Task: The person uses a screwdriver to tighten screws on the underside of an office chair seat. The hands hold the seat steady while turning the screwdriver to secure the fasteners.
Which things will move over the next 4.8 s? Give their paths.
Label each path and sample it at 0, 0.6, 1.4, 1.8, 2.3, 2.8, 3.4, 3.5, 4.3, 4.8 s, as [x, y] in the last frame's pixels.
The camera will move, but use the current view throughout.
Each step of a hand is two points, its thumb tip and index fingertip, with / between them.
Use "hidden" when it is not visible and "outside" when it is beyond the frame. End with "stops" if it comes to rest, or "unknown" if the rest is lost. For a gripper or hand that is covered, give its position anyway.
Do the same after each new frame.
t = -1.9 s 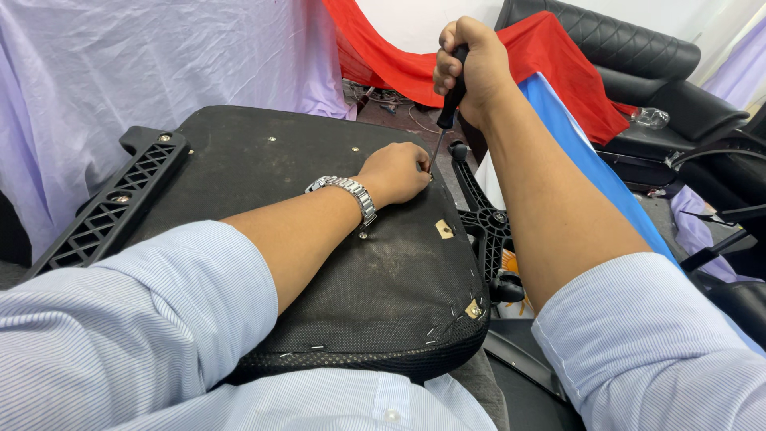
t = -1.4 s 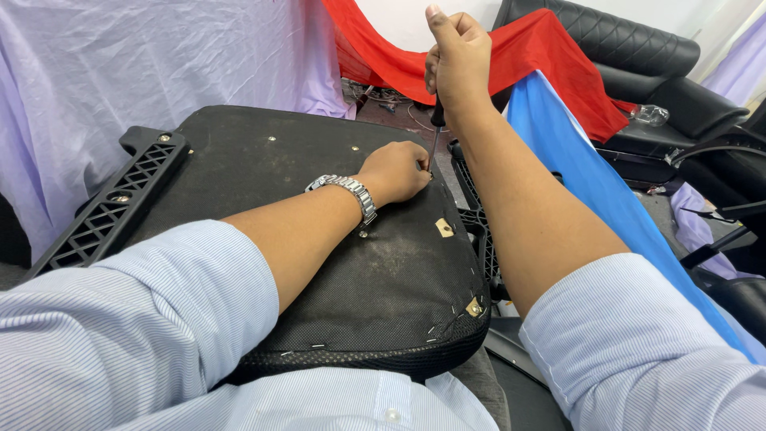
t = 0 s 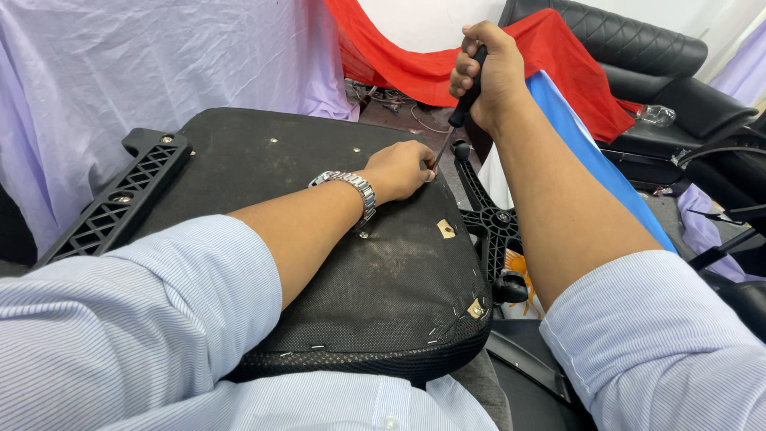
right hand: [470, 28]/[478, 51] [476, 18]/[476, 48] [481, 18]/[475, 53] [448, 31]/[444, 11] [460, 35]/[455, 44] [453, 35]/[446, 48] [465, 34]/[461, 45] [459, 33]/[454, 45] [474, 31]/[468, 42] [486, 26]/[482, 47]

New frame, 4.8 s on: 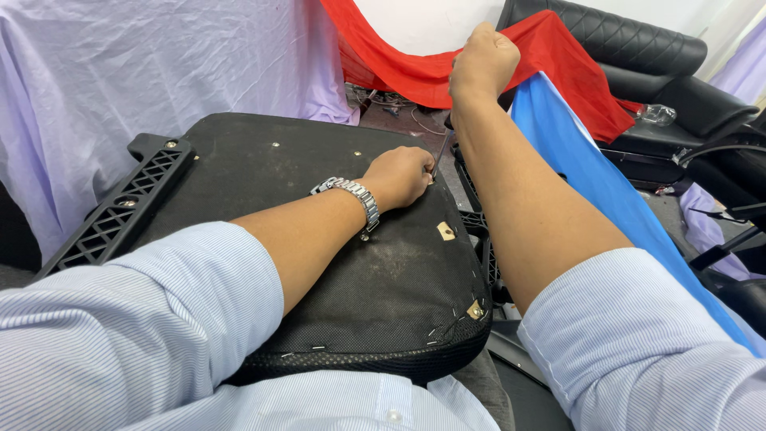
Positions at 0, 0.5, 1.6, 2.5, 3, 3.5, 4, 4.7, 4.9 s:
black-handled screwdriver: [450, 120] [454, 107] [465, 119] [521, 160] [512, 163] [513, 162] [514, 144] [511, 136] [507, 141]
left hand: [429, 178]/[428, 176] [422, 176]/[429, 172] [410, 167]/[416, 157] [436, 186]/[436, 166] [450, 219]/[449, 199] [447, 220]/[445, 202] [450, 221]/[443, 203] [447, 224]/[454, 196] [450, 224]/[455, 191]
right hand: [484, 31]/[479, 51] [465, 42]/[453, 49] [505, 38]/[491, 63] [560, 72]/[553, 104] [545, 74]/[535, 108] [552, 72]/[541, 105] [580, 52]/[549, 83] [588, 38]/[547, 60] [569, 46]/[542, 66]

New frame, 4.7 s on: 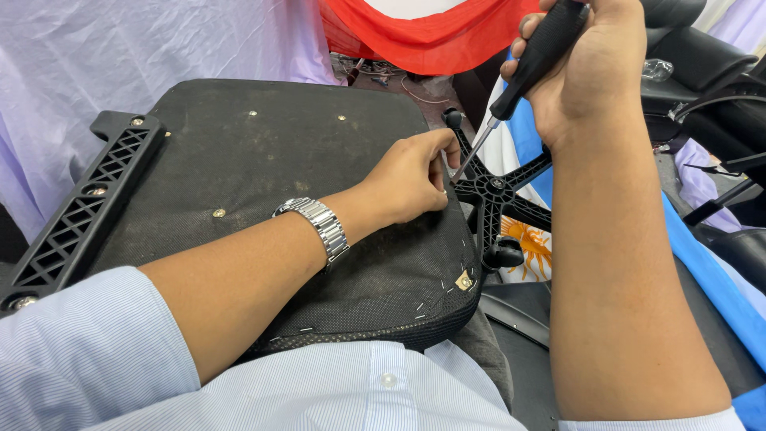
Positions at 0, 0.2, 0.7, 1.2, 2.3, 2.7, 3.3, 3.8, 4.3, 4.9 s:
black-handled screwdriver: [511, 98] [506, 104] [502, 108] [489, 110] [503, 107] [501, 112] [495, 112] [495, 111] [491, 112] [474, 117]
right hand: outside/[553, 3] outside/[547, 12] outside/[545, 17] outside/[528, 16] outside/[536, 25] outside/[533, 35] outside/[524, 35] outside/[522, 34] outside/[515, 32] outside/[478, 31]

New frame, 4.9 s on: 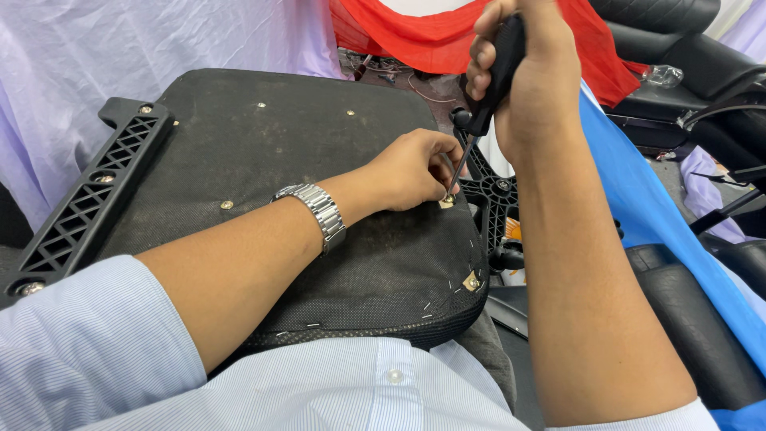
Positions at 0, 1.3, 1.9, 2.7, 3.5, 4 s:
black-handled screwdriver: [482, 114] [499, 115] [480, 118] [474, 116] [480, 117] [474, 114]
left hand: [440, 195]/[456, 178] [457, 195]/[448, 190] [446, 198]/[451, 190] [450, 200]/[444, 191] [455, 194]/[452, 185] [456, 191]/[444, 183]
right hand: outside/[489, 28] outside/[536, 19] [477, 41]/[499, 35] [505, 3]/[486, 33] [491, 12]/[505, 25] [532, 3]/[478, 33]

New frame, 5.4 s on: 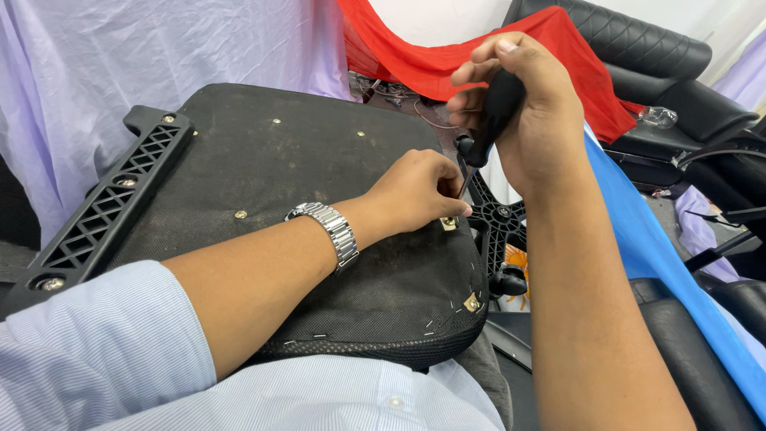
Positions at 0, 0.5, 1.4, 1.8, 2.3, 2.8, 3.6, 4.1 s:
black-handled screwdriver: [482, 145] [493, 146] [496, 149] [495, 142] [502, 148] [496, 146] stops
left hand: [464, 211]/[447, 202] [461, 210]/[460, 204] [461, 215]/[462, 205] [461, 216]/[466, 207] [451, 206]/[464, 202] [454, 211]/[462, 207] [517, 41]/[529, 117] [513, 30]/[521, 110]
right hand: [516, 57]/[490, 69] [535, 42]/[531, 69] [540, 51]/[530, 64] [536, 48]/[511, 69] [582, 46]/[523, 73] [548, 57]/[519, 72] [568, 46]/[512, 42] [481, 161]/[469, 151]

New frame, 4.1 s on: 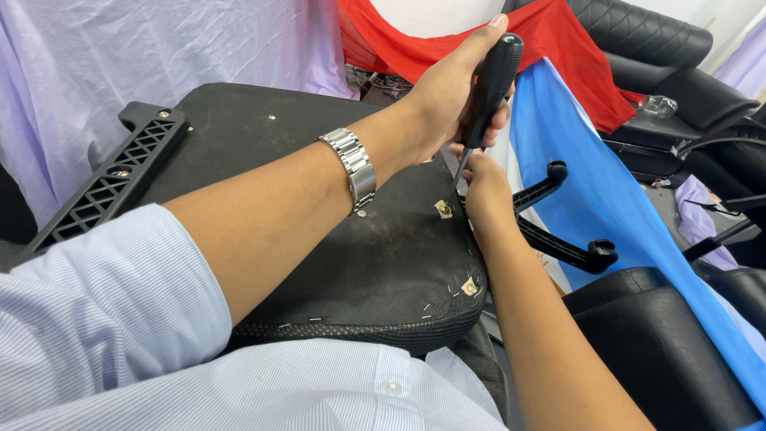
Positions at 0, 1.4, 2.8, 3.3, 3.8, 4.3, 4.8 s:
left hand: [492, 20]/[504, 98] [505, 19]/[507, 94] [528, 27]/[528, 88] [535, 30]/[520, 75] [547, 27]/[543, 96] [524, 10]/[517, 84] [554, 26]/[519, 86]
right hand: [472, 153]/[461, 144] [432, 184]/[437, 166] [427, 185]/[434, 173] [432, 183]/[427, 174] [431, 185]/[427, 176] [431, 185]/[432, 171] [432, 184]/[428, 176]

